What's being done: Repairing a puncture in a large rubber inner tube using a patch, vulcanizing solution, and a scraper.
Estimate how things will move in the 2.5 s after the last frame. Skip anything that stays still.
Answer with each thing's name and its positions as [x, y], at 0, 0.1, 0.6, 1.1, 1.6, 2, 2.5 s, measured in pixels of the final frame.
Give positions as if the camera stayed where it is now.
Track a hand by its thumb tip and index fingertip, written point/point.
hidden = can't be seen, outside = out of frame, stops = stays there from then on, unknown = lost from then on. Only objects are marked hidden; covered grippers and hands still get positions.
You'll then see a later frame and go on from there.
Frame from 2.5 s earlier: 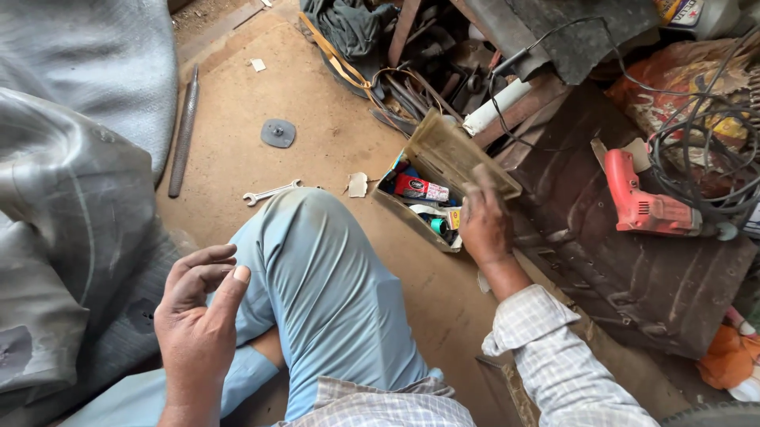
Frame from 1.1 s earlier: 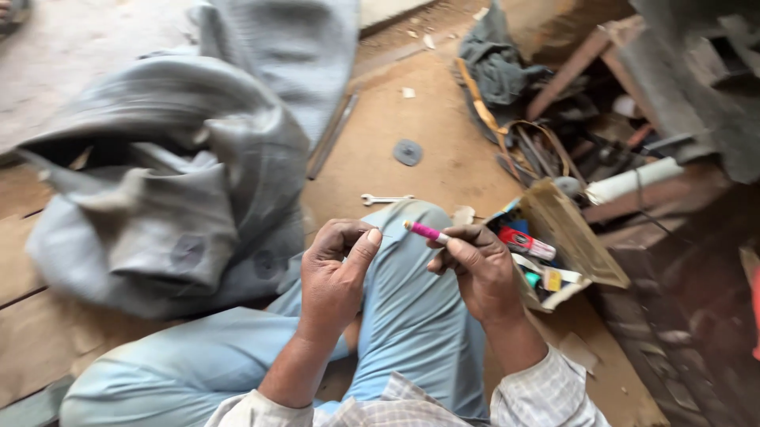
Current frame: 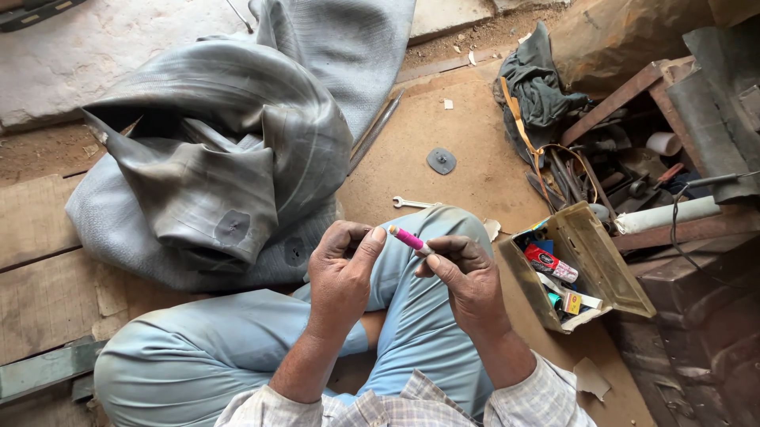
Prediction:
olive plastic toolbox with hinged lid: [570, 268] [570, 268] [570, 268] [569, 277] [537, 285] stops
large grey rubber inner tube: [232, 154] [232, 154] [232, 154] [232, 154] [232, 154] [203, 176] [188, 170]
left hand: [379, 232]/[379, 240] [381, 233]/[380, 241] [391, 242]/[390, 249] [227, 230]/[233, 212] [79, 261]/[99, 256] [155, 266]/[169, 261] [179, 256]/[208, 239]
right hand: [435, 260]/[433, 246] [434, 262]/[432, 246] [432, 264]/[429, 249] [640, 296]/[646, 283] [609, 259]/[612, 247] [469, 221]/[468, 212] [325, 281]/[316, 264]

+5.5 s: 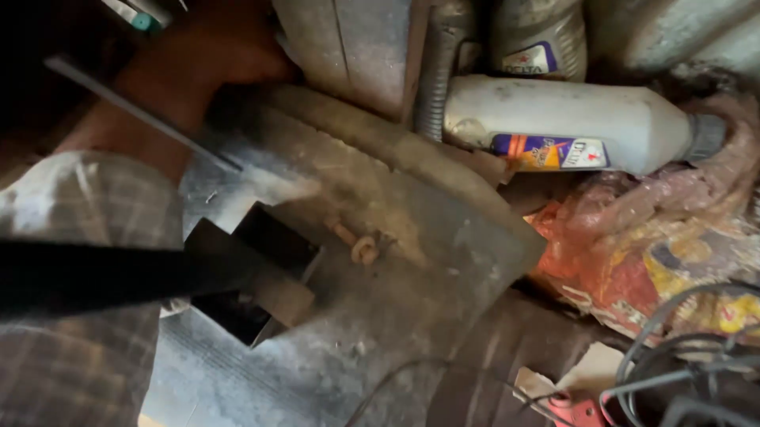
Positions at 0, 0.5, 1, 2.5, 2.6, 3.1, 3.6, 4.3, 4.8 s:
red tin can of vulcanizing solution: hidden [209, 39] hidden outside stops
long metal file: [114, 420] [114, 420] [114, 420] [114, 420] [114, 420] [119, 407] [106, 388] hidden hidden
left hand: [311, 83]/[294, 51] [220, 49]/[191, 19] unknown

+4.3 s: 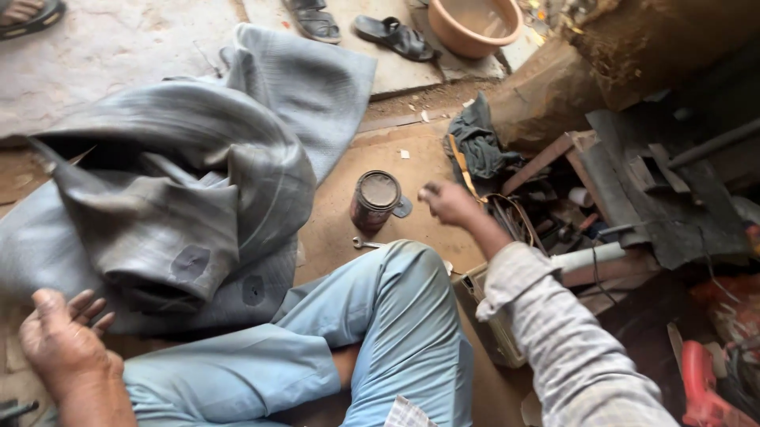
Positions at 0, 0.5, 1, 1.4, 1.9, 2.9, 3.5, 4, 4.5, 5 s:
large grey rubber inner tube: [178, 190] [178, 190] [178, 190] [178, 190] [178, 190] [178, 190] [178, 190] [178, 190] [181, 195] [244, 177]
round tin lid: [379, 190] [379, 190] [379, 190] [379, 190] [379, 190] [379, 197] [377, 193] [488, 234] [522, 306] [526, 299]
long metal file: hidden hidden [496, 237] [438, 249] [454, 279] hidden hidden [442, 254] stops
left hand: [40, 300]/[58, 297] [33, 297]/[59, 294] [33, 291]/[66, 285] [30, 285]/[63, 281] [36, 289]/[65, 287] [69, 285]/[93, 281] [72, 278]/[98, 280] [58, 282]/[86, 283] [127, 270]/[153, 261] [127, 266]/[141, 268]
right hand: [423, 190]/[424, 194] [407, 208]/[411, 209] [408, 208]/[413, 209] [406, 208]/[402, 219] [437, 214]/[441, 216] [384, 217]/[379, 170] [380, 217]/[380, 176] [480, 243]/[508, 230] [509, 311]/[537, 302] [540, 274]/[549, 265]

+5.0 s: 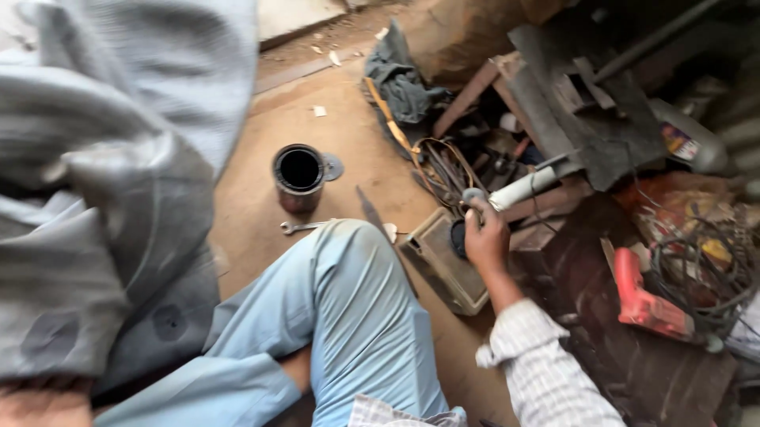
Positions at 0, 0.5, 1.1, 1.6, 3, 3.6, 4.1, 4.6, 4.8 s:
large grey rubber inner tube: [101, 208] [113, 181] [86, 200] outside [34, 259] stops
grey-handled paintbrush: hidden hidden [483, 126] [384, 151] [286, 279] [320, 242] [446, 190] [452, 215] [401, 197]
left hand: outside/[2, 371] [15, 322]/[38, 317] [52, 340]/[72, 333] outside [148, 376]/[145, 380] [188, 304]/[181, 311] unknown
right hand: [470, 212]/[476, 200] [452, 152]/[460, 137] [500, 127]/[496, 123] [413, 134]/[392, 137] [316, 254]/[292, 260] [347, 232]/[330, 224] [446, 211]/[450, 195] [449, 231]/[449, 219] [407, 195]/[406, 191]

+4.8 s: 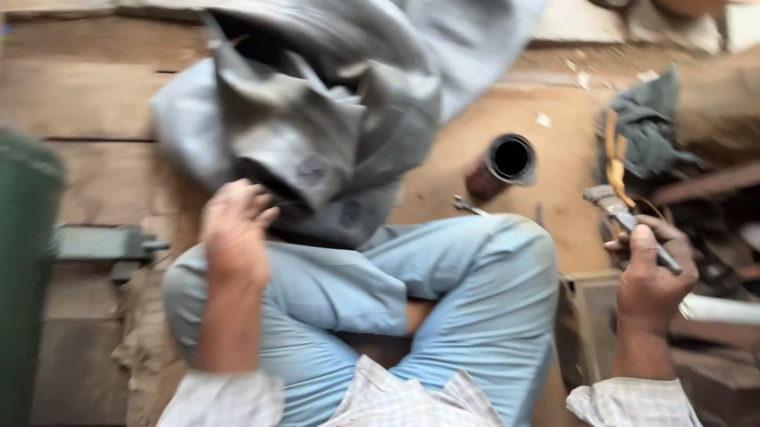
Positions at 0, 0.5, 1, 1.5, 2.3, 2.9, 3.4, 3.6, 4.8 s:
large grey rubber inner tube: [321, 107] [306, 115] [309, 96] [309, 96] [309, 96] [309, 96] [323, 102] [321, 91] [329, 82]
grey-handled paintbrush: [633, 228] [555, 177] [476, 210] [432, 229] [442, 225] [504, 206] [575, 177] [558, 157] [570, 149]
left hand: [235, 189]/[239, 180] [266, 183]/[281, 172] [367, 204]/[353, 187] [369, 206]/[380, 230] [375, 215]/[388, 223] [304, 194]/[299, 205] [274, 168]/[290, 157] stops
right hand: [643, 229]/[641, 225] [597, 179]/[582, 183] [518, 199]/[502, 212] [468, 214]/[457, 225] [480, 217]/[461, 225] [526, 210]/[524, 199] [589, 178]/[598, 170] [569, 158]/[573, 152] [592, 146]/[595, 143]

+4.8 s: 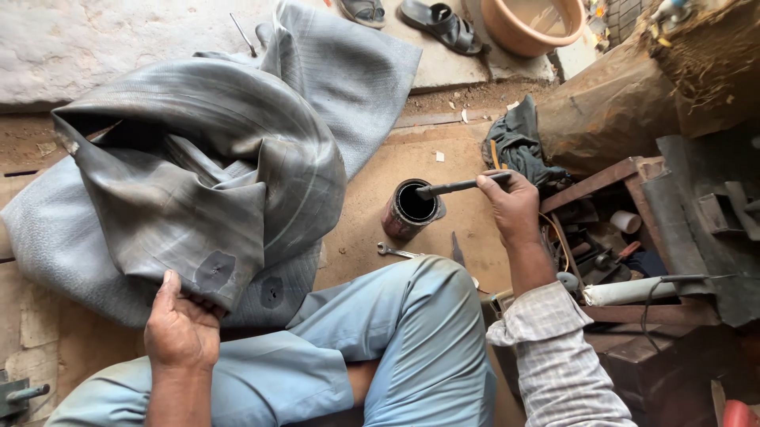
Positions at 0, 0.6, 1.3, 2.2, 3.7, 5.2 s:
large grey rubber inner tube: [208, 178] [216, 186] [218, 193] [222, 192] [179, 198] [160, 202]
grey-handled paintbrush: [463, 185] [465, 196] [454, 214] [467, 205] [377, 189] [272, 252]
left hand: [165, 272]/[192, 255] [178, 273]/[197, 256] [179, 271]/[200, 252] [183, 269]/[200, 252] [158, 270]/[192, 251] [176, 266]/[214, 259]
right hand: [480, 179]/[482, 176] [483, 194]/[486, 191] [473, 214]/[474, 211] [487, 201]/[487, 199] [420, 189]/[411, 186] [258, 256]/[261, 242]

